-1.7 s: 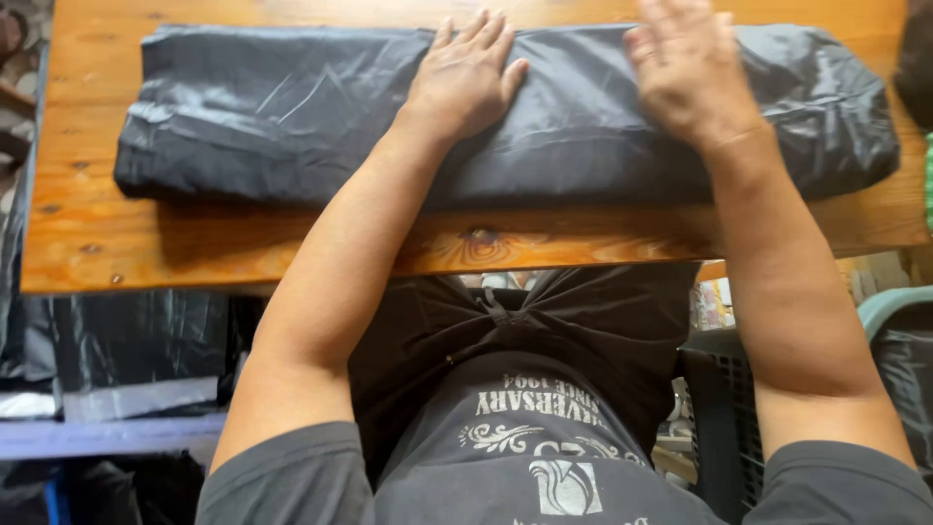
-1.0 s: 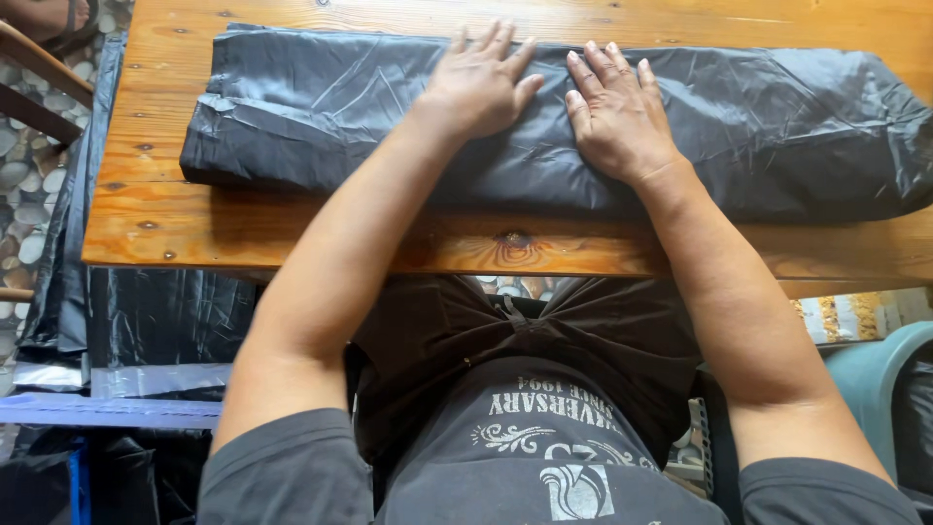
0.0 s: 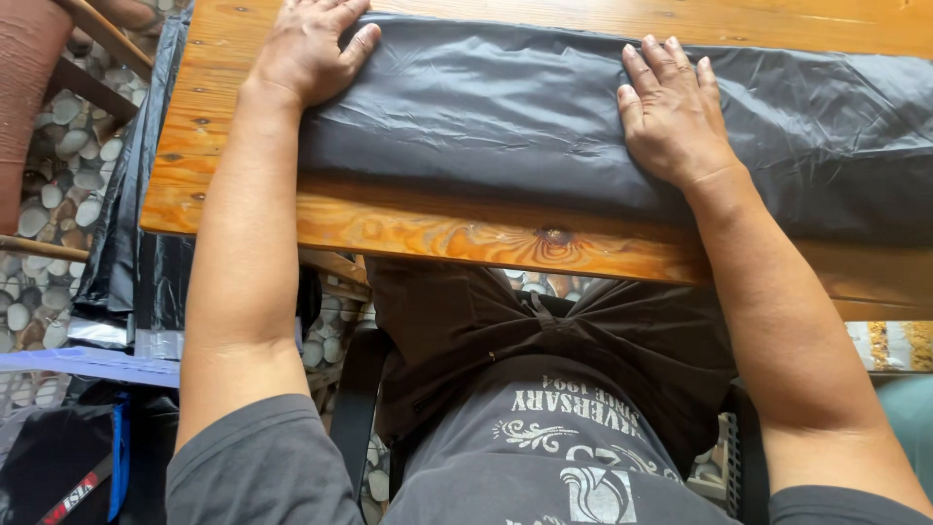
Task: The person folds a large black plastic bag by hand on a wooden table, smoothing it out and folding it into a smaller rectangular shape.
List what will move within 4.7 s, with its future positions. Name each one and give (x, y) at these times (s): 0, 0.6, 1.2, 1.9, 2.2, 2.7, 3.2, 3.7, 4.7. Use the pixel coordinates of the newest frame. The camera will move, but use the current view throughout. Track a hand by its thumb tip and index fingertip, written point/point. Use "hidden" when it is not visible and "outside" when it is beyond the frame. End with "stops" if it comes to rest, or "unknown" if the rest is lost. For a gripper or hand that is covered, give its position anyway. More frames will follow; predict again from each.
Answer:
large black plastic bag: (598, 125) (588, 118) (592, 120) (596, 121) (591, 116) (584, 118) (582, 114) (579, 113) (631, 112)
left hand: (377, 32)/(368, 2) (470, 66)/(456, 21) (440, 50)/(447, 18) (331, 68)/(260, 32) (268, 104)/(228, 122) (316, 100)/(282, 85) (348, 108)/(299, 80) (364, 122)/(316, 80) (369, 157)/(397, 78)
right hand: (622, 91)/(627, 51) (624, 85)/(630, 47) (443, 93)/(446, 36) (412, 98)/(423, 53) (410, 97)/(421, 54) (409, 95)/(422, 54) (393, 107)/(422, 46) (382, 105)/(410, 49) (479, 26)/(455, 32)

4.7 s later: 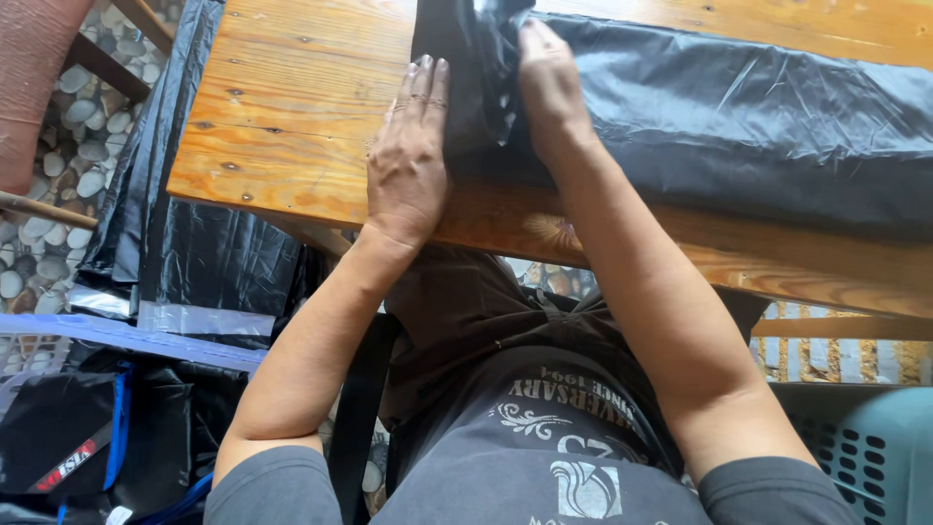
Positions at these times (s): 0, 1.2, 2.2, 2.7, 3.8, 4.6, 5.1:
large black plastic bag: (663, 117) (681, 109) (688, 107) (701, 105) (736, 104) (766, 110) (770, 111)
left hand: (402, 144)/(439, 67) (483, 176)/(498, 113) (521, 87)/(496, 43) (478, 114)/(415, 103) (536, 124)/(481, 86) (542, 153)/(551, 69) (534, 162)/(563, 89)
right hand: (521, 23)/(496, 28) (500, 72)/(495, 31) (518, 94)/(510, 60) (528, 98)/(512, 62) (538, 116)/(526, 43) (585, 44)/(575, 24) (619, 57)/(638, 2)

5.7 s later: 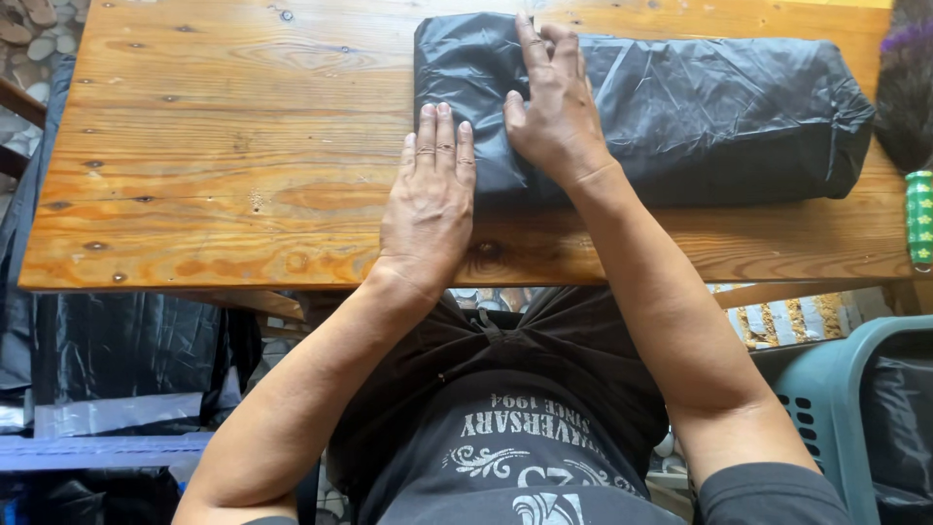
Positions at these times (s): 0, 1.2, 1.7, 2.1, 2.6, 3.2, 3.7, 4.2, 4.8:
left hand: (457, 178)/(467, 122) (486, 83)/(479, 58) (511, 80)/(528, 34) (516, 92)/(516, 54) (528, 108)/(501, 97) (525, 119)/(502, 89) (528, 102)/(530, 60) (527, 122)/(531, 79) (522, 124)/(522, 86)
right hand: (514, 93)/(523, 14) (493, 111)/(499, 67) (498, 127)/(501, 81) (507, 147)/(515, 97) (530, 154)/(536, 103) (534, 178)/(550, 117) (517, 191)/(526, 139) (521, 191)/(529, 143) (665, 169)/(689, 134)

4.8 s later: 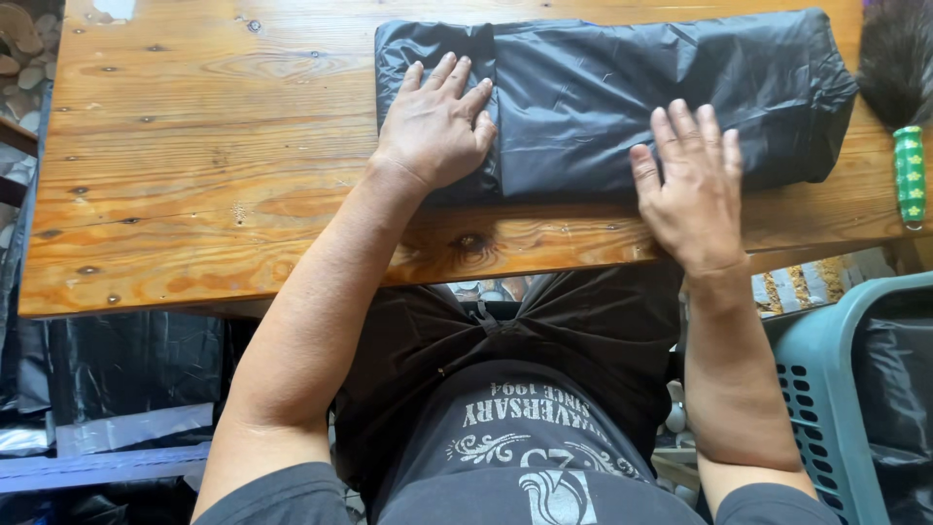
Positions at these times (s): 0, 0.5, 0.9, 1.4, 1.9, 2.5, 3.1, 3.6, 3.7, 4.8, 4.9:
large black plastic bag: (609, 109) (605, 111) (604, 109) (612, 98) (612, 93) (615, 86) (510, 97) (608, 93) (589, 98) stops
left hand: (491, 116)/(489, 78) (489, 115)/(488, 78) (490, 114)/(490, 77) (491, 109)/(487, 71) (488, 107)/(484, 70) (487, 105)/(483, 68) (483, 114)/(479, 62) (500, 117)/(496, 102) (500, 117)/(491, 111) (530, 123)/(512, 70) (534, 129)/(527, 69)
right hand: (635, 148)/(660, 110) (810, 138)/(906, 128) (811, 163)/(826, 172) (779, 116)/(773, 120) (699, 103)/(710, 104) (678, 105)/(714, 90) (562, 167)/(580, 81) (841, 56)/(891, 70) (823, 59)/(930, 51) (672, 73)/(680, 41) (670, 75)/(680, 42)

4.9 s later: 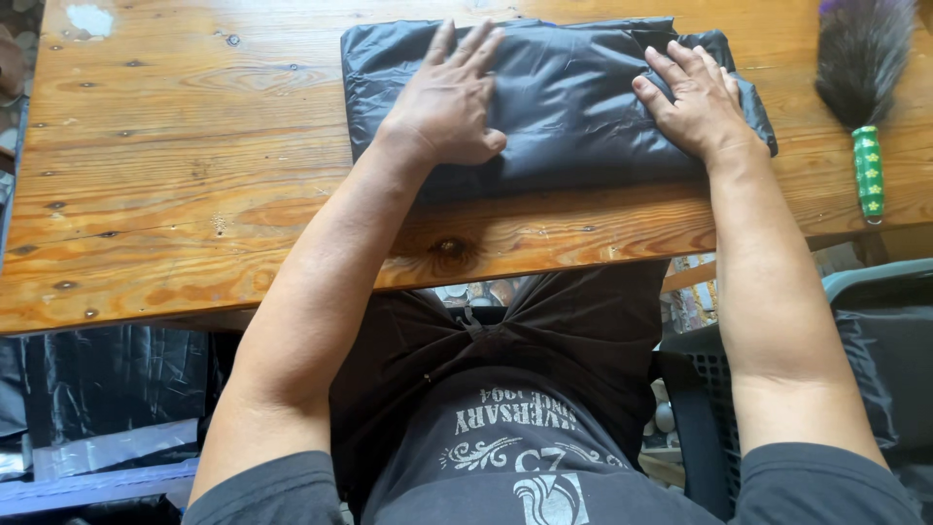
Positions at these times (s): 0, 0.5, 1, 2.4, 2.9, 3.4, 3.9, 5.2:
large black plastic bag: (557, 106) (562, 104) (560, 104) (570, 97) (560, 97) (475, 93) (468, 89) (461, 94)
left hand: (509, 135)/(502, 77) (533, 121)/(526, 71) (535, 118)/(524, 64) (545, 98)/(519, 51) (542, 98)/(517, 50) (539, 100)/(516, 49) (510, 111)/(490, 59) (449, 162)/(409, 82)
right hand: (638, 82)/(647, 51) (638, 77)/(648, 50) (569, 90)/(576, 53) (635, 113)/(663, 121) (589, 116)/(601, 119) (562, 146)/(556, 53) (538, 121)/(541, 50) (481, 175)/(449, 124)

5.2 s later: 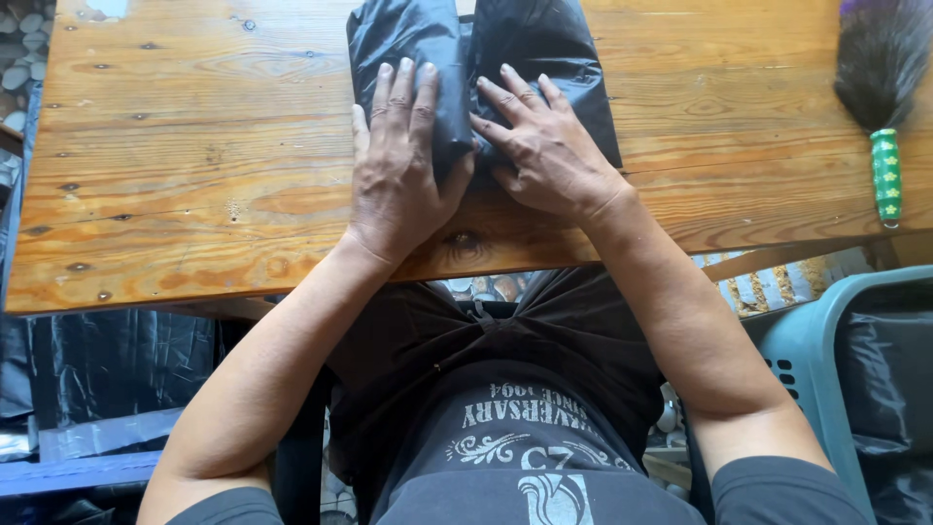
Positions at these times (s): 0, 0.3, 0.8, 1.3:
left hand: (466, 153)/(430, 71) (475, 164)/(456, 85) (470, 169)/(461, 98) (474, 142)/(458, 89)
right hand: (497, 167)/(466, 115) (493, 177)/(477, 113) (480, 75)/(483, 14) (464, 74)/(461, 25)

